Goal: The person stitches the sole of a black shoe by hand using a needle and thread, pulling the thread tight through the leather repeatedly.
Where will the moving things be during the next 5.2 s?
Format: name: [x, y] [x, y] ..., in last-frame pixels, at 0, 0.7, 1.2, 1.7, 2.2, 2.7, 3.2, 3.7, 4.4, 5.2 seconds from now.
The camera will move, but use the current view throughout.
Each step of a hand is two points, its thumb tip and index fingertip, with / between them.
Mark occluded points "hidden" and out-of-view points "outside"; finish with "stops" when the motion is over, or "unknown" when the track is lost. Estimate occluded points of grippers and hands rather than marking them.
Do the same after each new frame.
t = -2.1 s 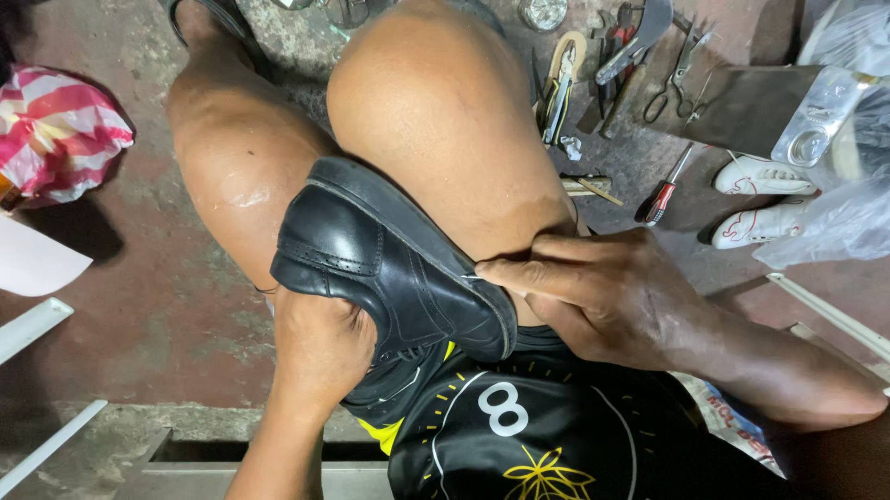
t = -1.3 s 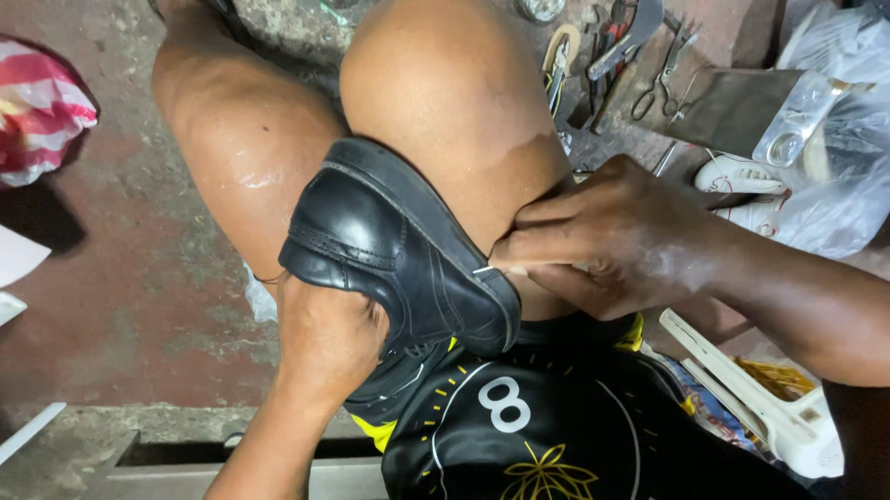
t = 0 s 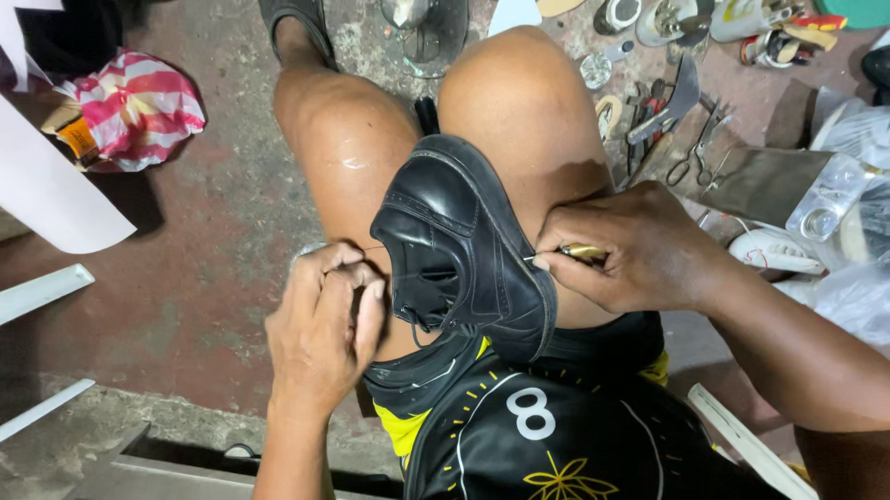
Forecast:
black leather shoe: [466, 250] [452, 248] [456, 239] [458, 240] [460, 231] [451, 232] [446, 238] [459, 246] [458, 235] [460, 246]
stitching awl with wooden handle: [573, 253] [532, 261] [523, 259] [584, 234] [641, 210] [589, 261] [597, 291] [620, 275] [607, 264] [591, 251]
black thread: [373, 249] [337, 239] [347, 230] [347, 228] [565, 237] [584, 247] [527, 280] [553, 285] [540, 230] [545, 243]
left hand: [376, 281]/[364, 280] [423, 275]/[428, 272] [465, 265]/[470, 251] [443, 267]/[448, 266] [444, 262]/[435, 256] [543, 287]/[560, 253] [487, 285]/[491, 258] [501, 308]/[516, 267] [553, 313]/[521, 195] [382, 272]/[398, 256]
right hand: [545, 261]/[554, 253] [543, 270]/[543, 257] [541, 273]/[540, 256] [541, 280]/[543, 248] [616, 236]/[692, 218] [587, 283]/[621, 257] [565, 312]/[572, 300] [588, 298]/[591, 294] [743, 119]/[756, 115] [574, 271]/[554, 215]

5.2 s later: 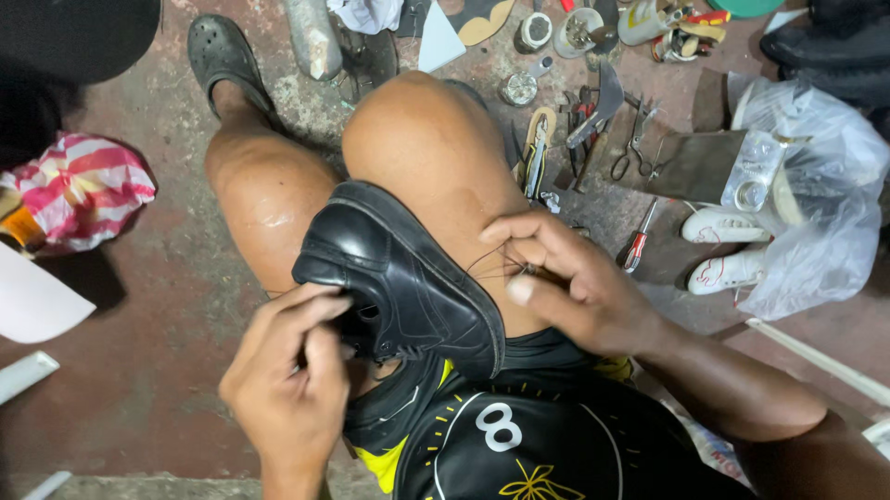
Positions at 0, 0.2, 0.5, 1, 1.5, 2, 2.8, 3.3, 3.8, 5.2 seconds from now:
stitching awl with wooden handle: [526, 268] [507, 289] [493, 285] [495, 281] [498, 281] [488, 273] [514, 279] [549, 274] [509, 263] [465, 286]
black thread: [487, 264] [473, 275] [294, 286] [184, 259] [259, 252] [297, 291] [484, 281] [536, 192] [529, 204] [529, 204]
left hand: [322, 318]/[336, 301] [379, 312]/[366, 301] [365, 308]/[325, 341] [304, 323]/[301, 322] [383, 305]/[363, 320] [139, 309]/[149, 337] [358, 298]/[354, 306] [384, 312]/[376, 306] [381, 314]/[382, 300] [384, 296]/[382, 286]
right hand: [512, 290]/[487, 238] [465, 344]/[460, 259] [444, 321]/[451, 255] [449, 319]/[455, 249] [490, 337]/[479, 242] [473, 323]/[488, 269] [507, 294]/[511, 285] [547, 247]/[544, 266] [475, 274]/[496, 286] [522, 309]/[474, 273]

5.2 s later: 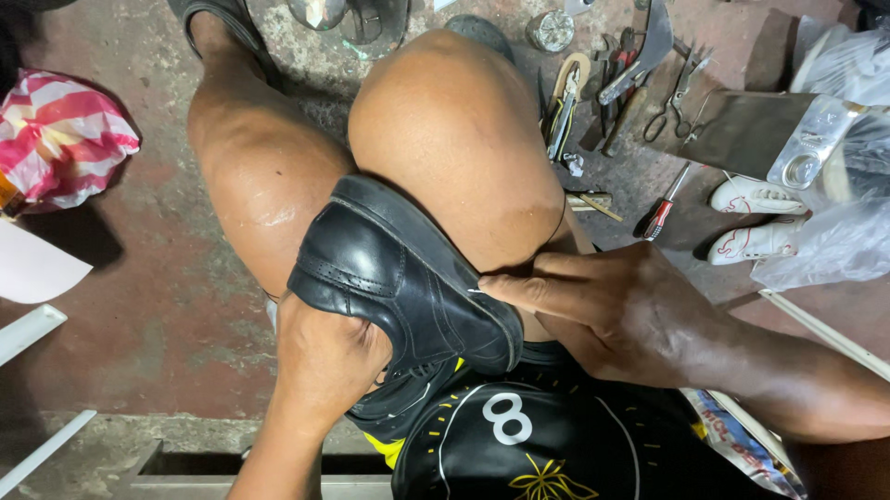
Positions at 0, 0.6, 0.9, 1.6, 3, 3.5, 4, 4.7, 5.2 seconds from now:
black leather shoe: [406, 281] [410, 278] [414, 278] [406, 287] [418, 309] [409, 305] [418, 294] [393, 289] [380, 281]
stitching awl with wooden handle: [480, 290] [486, 289] [489, 288] [489, 286] [473, 311] [491, 293] [510, 274] [580, 264] [550, 258]
black thread: [560, 219] [560, 219] [560, 219] hidden [280, 351] [278, 355] [497, 293] [530, 293] [510, 295]
left hand: [388, 297]/[386, 287] [395, 288]/[393, 282] [392, 292]/[396, 273] [351, 336]/[348, 327] [384, 319]/[379, 323] [382, 314]/[386, 300] [395, 307]/[387, 299] [516, 306]/[500, 296] [498, 299]/[490, 290]
right hand: [542, 315]/[490, 279] [539, 316]/[499, 258] [566, 312]/[516, 284] [491, 289]/[501, 279] [490, 322]/[487, 311] [507, 328]/[479, 303] [503, 302]/[548, 262] [553, 289]/[585, 262] [530, 279]/[560, 259]

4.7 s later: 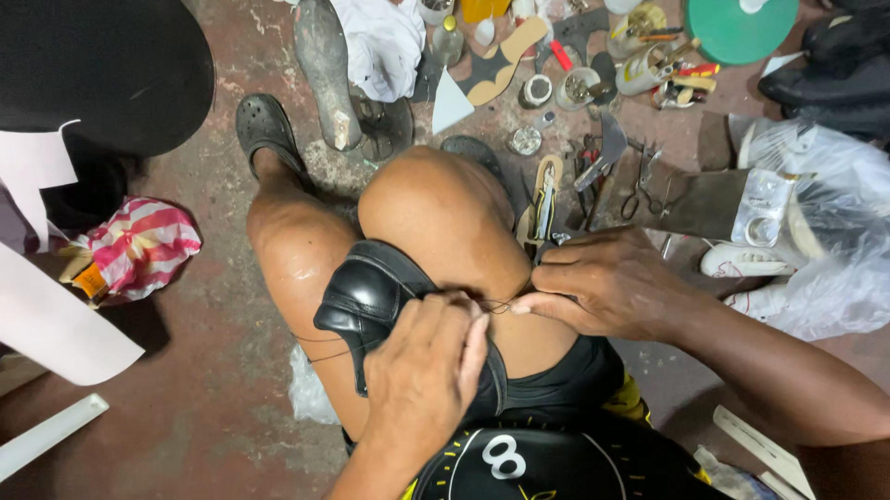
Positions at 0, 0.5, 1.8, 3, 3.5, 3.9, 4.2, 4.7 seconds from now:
black leather shoe: [389, 306] [379, 297] [367, 310] [395, 307] [397, 301] [404, 306] [405, 298] [406, 299]
stitching awl with wooden handle: [542, 294] [521, 294] hidden [483, 307] [479, 303] [486, 307] [465, 296] [472, 294]
black thread: [494, 304] [479, 307] [489, 235] [312, 320] [280, 291] [278, 254] [289, 269] [305, 318]
left hand: [486, 320]/[472, 310] [471, 313]/[462, 302] [482, 342]/[423, 243] [237, 350]/[230, 376] [378, 331]/[371, 313] [388, 335]/[372, 343] [275, 335]/[261, 377] [362, 346]/[363, 328]
right hand: [522, 315]/[548, 293] [505, 311]/[530, 296] [689, 99]/[707, 64] [433, 330]/[442, 269] [440, 344]/[442, 247] [481, 361]/[460, 265] [452, 348]/[451, 267] [452, 348]/[455, 273]

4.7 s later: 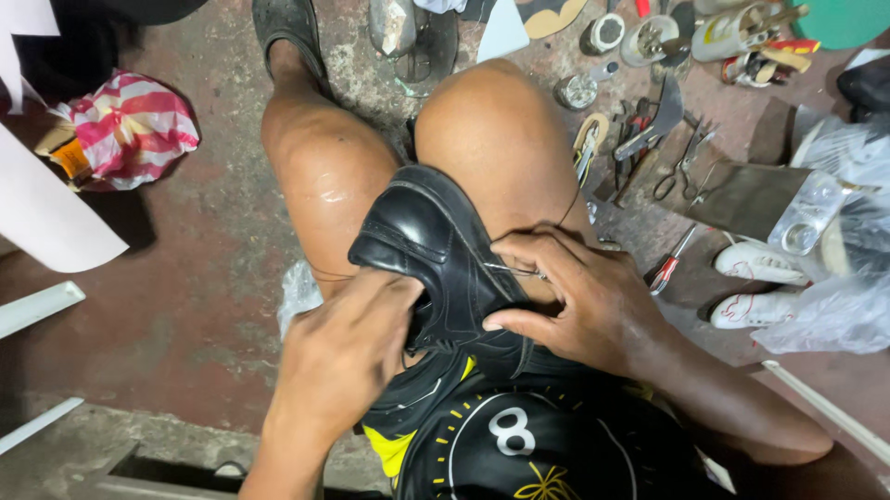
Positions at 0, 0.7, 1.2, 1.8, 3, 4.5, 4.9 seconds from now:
stitching awl with wooden handle: [520, 272] [591, 268] [549, 265] [606, 260] hidden [525, 269] [504, 266]
black thread: [331, 274] [530, 274] [573, 193] hidden hidden [324, 289] [325, 283]
left hand: [391, 312]/[395, 292] [395, 292]/[384, 300] [416, 307]/[413, 308] [421, 294]/[417, 289] [417, 274]/[417, 273] [418, 299]/[409, 290] [370, 288]/[392, 290]
right hand: [489, 326]/[504, 246] [554, 279]/[562, 276] [516, 278]/[529, 287] [602, 221]/[574, 246] [549, 307]/[511, 274] [516, 281]/[512, 262] [514, 277]/[511, 265]

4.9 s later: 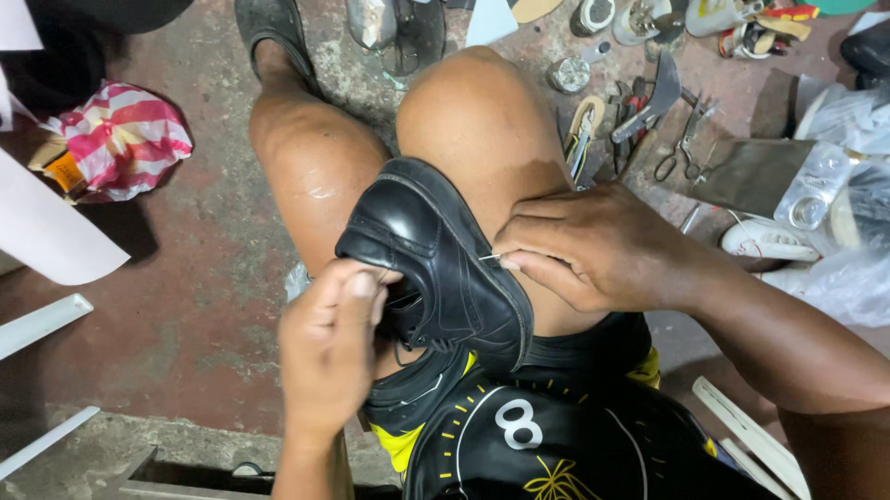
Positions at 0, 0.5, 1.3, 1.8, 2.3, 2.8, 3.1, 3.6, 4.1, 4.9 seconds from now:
black leather shoe: [438, 264] [431, 265] [439, 261] [431, 260] [429, 234] [431, 236] [437, 232] [421, 240] [422, 246] [415, 242]
stitching awl with wooden handle: [501, 256] [488, 259] [505, 249] [613, 216] [585, 232] [674, 253] [621, 241] [689, 244] [650, 287] hidden
black thread: [319, 277] [320, 270] [318, 275] [526, 234] [539, 240] [576, 264] [540, 262] [557, 263] [557, 289] [532, 219]
left hand: [365, 282]/[388, 282] [403, 288]/[419, 284] [421, 282]/[413, 287] [396, 285]/[396, 283] [518, 248]/[505, 245] [495, 272]/[520, 218] [526, 273]/[550, 193] [532, 317]/[520, 220] [491, 278]/[506, 206] [521, 298]/[480, 169]
right hand: [511, 266]/[508, 254] [507, 274]/[506, 258] [509, 273]/[552, 238] [573, 219]/[622, 212] [554, 257]/[583, 242] [660, 314]/[658, 301] [562, 276]/[568, 263] [618, 265]/[621, 250] [605, 317]/[607, 304] [854, 40]/[876, 14]

